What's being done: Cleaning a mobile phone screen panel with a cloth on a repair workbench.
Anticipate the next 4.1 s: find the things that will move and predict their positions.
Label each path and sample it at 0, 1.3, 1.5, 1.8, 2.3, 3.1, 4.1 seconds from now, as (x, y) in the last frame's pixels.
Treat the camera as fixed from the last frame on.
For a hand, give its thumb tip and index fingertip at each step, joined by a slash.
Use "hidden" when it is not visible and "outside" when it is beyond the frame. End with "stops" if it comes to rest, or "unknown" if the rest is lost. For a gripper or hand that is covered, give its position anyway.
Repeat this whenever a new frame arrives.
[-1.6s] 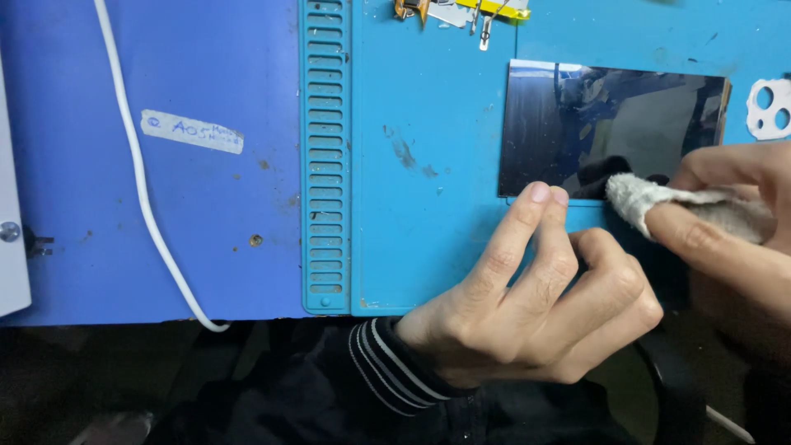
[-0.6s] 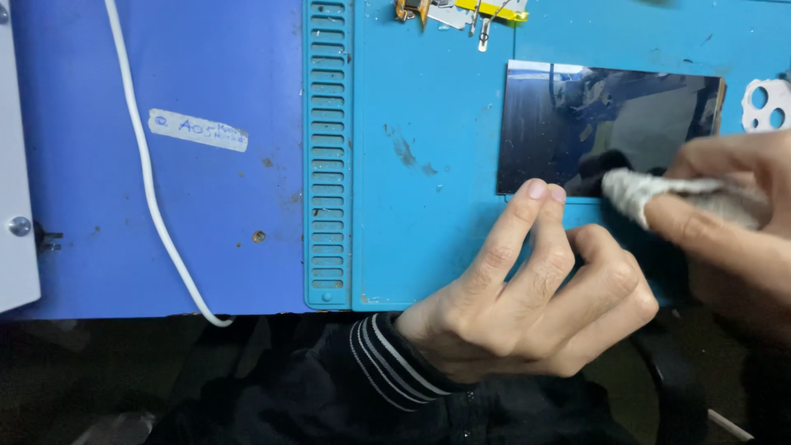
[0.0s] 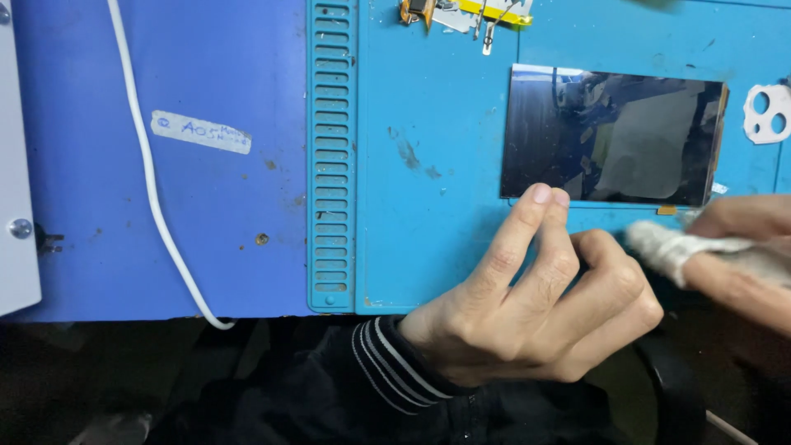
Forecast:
white cleaning cloth: (692, 251) (672, 191) (666, 189) (669, 189) (670, 184) (681, 187) (685, 191)
left hand: (620, 233)/(605, 250) (638, 245)/(620, 244) (633, 244)/(619, 243) (636, 246)/(621, 245) (633, 242)/(621, 242) (635, 244)/(617, 246) (644, 248)/(624, 243)
right hand: (689, 282)/(675, 265) (653, 216)/(664, 228) (647, 216)/(659, 218) (650, 210)/(662, 222) (657, 208)/(660, 212) (688, 232)/(648, 216) (672, 221)/(680, 228)

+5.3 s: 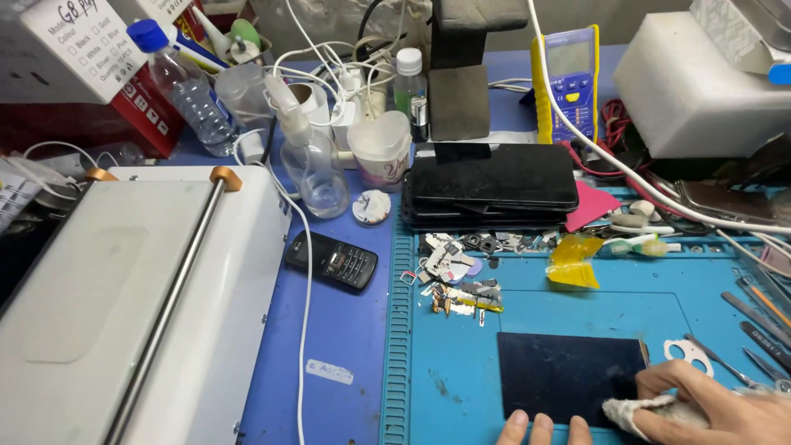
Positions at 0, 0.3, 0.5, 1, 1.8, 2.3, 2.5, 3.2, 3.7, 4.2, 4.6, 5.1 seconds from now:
white cleaning cloth: (643, 409) (637, 382) (631, 385) (630, 400) (641, 395) (650, 395) (648, 396) (702, 403) (690, 406) (678, 406) (669, 399) (666, 395)
left hand: (567, 400)/(571, 397) (571, 402)/(577, 395) (568, 403)/(575, 395) (587, 433)/(596, 438) (565, 412)/(566, 396) (567, 410)/(565, 394) (569, 412)/(568, 399) (570, 409)/(570, 397) (568, 413)/(569, 401) stops
right hand: (645, 426)/(652, 399) (645, 407)/(630, 381) (671, 404)/(603, 394) outside/(614, 398) (629, 409)/(654, 433) (638, 410)/(657, 431) (635, 412)/(659, 433) (725, 409)/(714, 425) (714, 415)/(708, 430) (675, 437)/(678, 431) (666, 426)/(686, 443) (670, 424)/(679, 434)

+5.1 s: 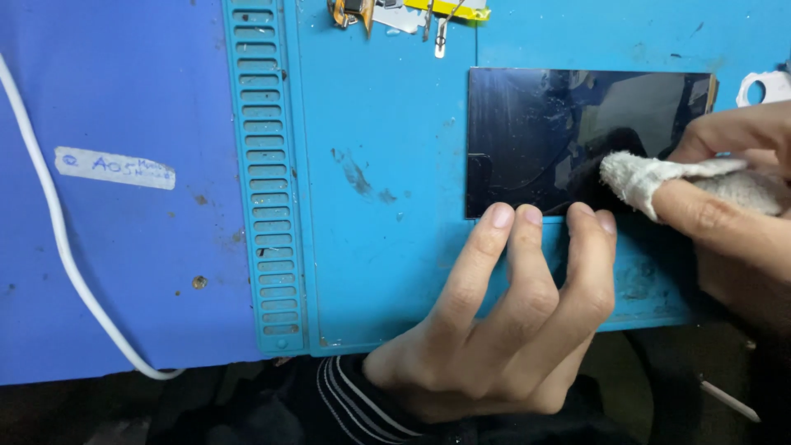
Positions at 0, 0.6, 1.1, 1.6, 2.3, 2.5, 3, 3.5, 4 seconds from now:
white cleaning cloth: (672, 177) (687, 183) (692, 185) (683, 187) (675, 191) (668, 187) stops
left hand: (589, 223)/(594, 207) (559, 217)/(585, 207) (576, 229)/(590, 208) (569, 228)/(593, 209) (575, 236)/(583, 212) (578, 234)/(582, 209) (580, 237)/(587, 213) (576, 235)/(587, 214) (569, 237)/(586, 215)
right hand: (666, 212)/(665, 221) (662, 212)/(660, 222) (658, 205)/(682, 229) (665, 218)/(671, 229) (663, 222)/(656, 233) (655, 218)/(659, 239) (650, 220)/(653, 233) (650, 226)/(652, 241) (646, 223)/(657, 242)

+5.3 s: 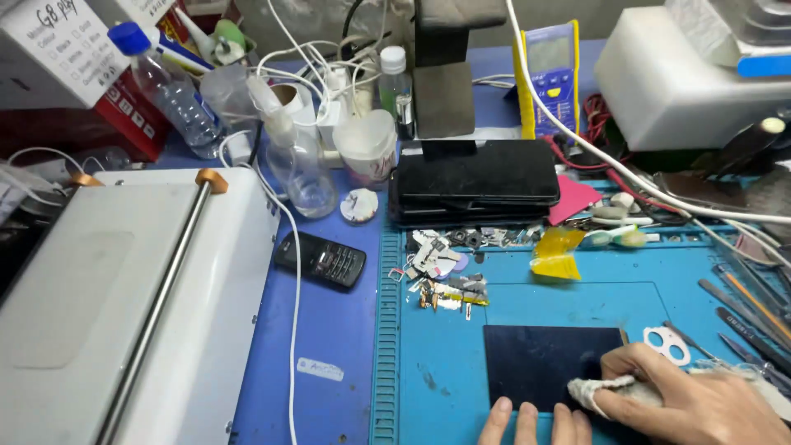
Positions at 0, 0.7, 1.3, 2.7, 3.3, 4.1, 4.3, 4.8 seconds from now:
white cleaning cloth: (609, 389) (624, 387) (634, 392) (634, 404) (646, 404) (656, 402) (669, 403) (703, 407)
left hand: (574, 412)/(585, 409) (573, 405)/(583, 400) (581, 412)/(585, 405) (571, 431)/(576, 399) (566, 428)/(568, 407) (564, 427)/(565, 405) (563, 425)/(563, 404) (558, 418)/(564, 404)
right hand: (653, 415)/(593, 396) (660, 406)/(605, 391) (669, 412)/(615, 396) (676, 437)/(616, 406) (634, 423)/(654, 439) (652, 427)/(666, 440) (682, 432)/(676, 430) (727, 411)/(710, 428)

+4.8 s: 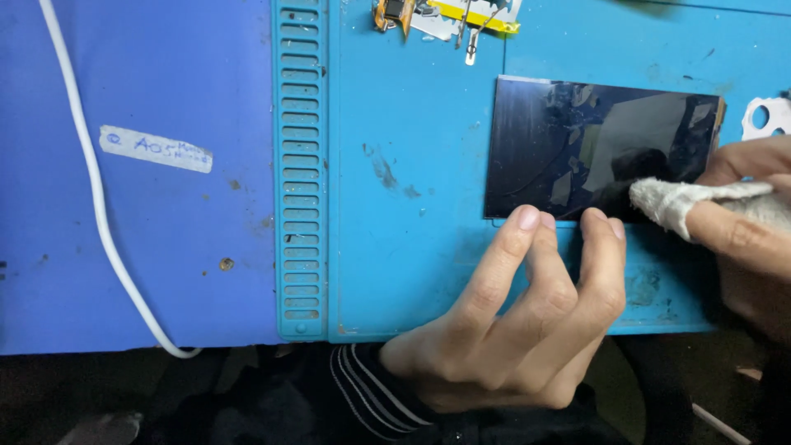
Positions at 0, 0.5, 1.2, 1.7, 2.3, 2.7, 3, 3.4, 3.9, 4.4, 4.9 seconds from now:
white cleaning cloth: (700, 199) (685, 182) (675, 185) (671, 184) (690, 192) (680, 189) (688, 193) (671, 189) (668, 191) (669, 194) (677, 193)
left hand: (584, 231)/(602, 210) (583, 232)/(596, 209) (579, 230)/(595, 210) (582, 233)/(595, 210) (589, 236)/(603, 210) (577, 232)/(596, 211) (583, 235)/(600, 213) (584, 242)/(603, 218) (581, 238)/(601, 218) (590, 247)/(596, 215) (583, 239)/(599, 216)
right hand: (736, 204)/(692, 220) (680, 206)/(680, 231) (662, 216)/(671, 238) (699, 235)/(647, 221) (678, 206)/(681, 238) (677, 238)/(649, 225) (673, 241)/(648, 225) (661, 223)/(664, 236) (658, 220)/(667, 244) (653, 218)/(653, 243) (655, 220)/(670, 245)

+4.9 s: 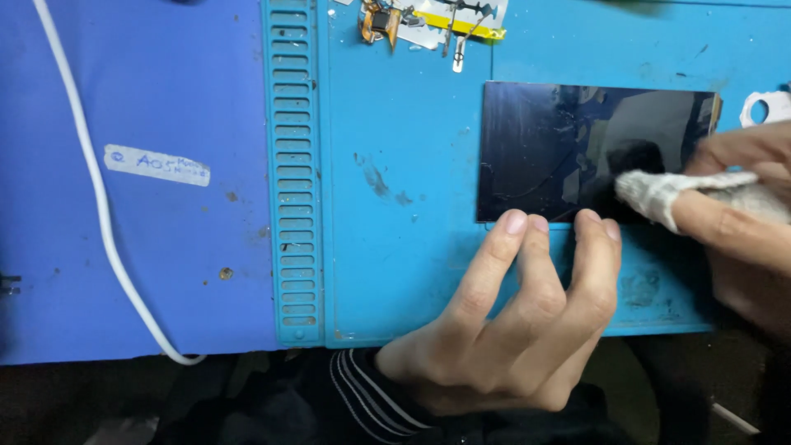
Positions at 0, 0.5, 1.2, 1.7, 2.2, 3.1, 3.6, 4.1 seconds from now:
white cleaning cloth: (685, 189) (701, 228) (696, 238) (658, 238) (699, 235) (718, 219) (714, 225) (694, 218)
left hand: (586, 240)/(601, 217) (588, 242)/(592, 217) (594, 248)/(586, 234) (603, 254)/(599, 248) (622, 273)/(608, 260) (628, 272)/(611, 267) (617, 261)/(602, 259) (605, 259)/(593, 256)
right hand: (663, 217)/(678, 241) (675, 256)/(675, 250) (708, 256)/(682, 233) (658, 267)/(652, 256) (714, 273)/(688, 254) (724, 242)/(703, 234) (701, 247)/(712, 238) (707, 250)/(695, 239)

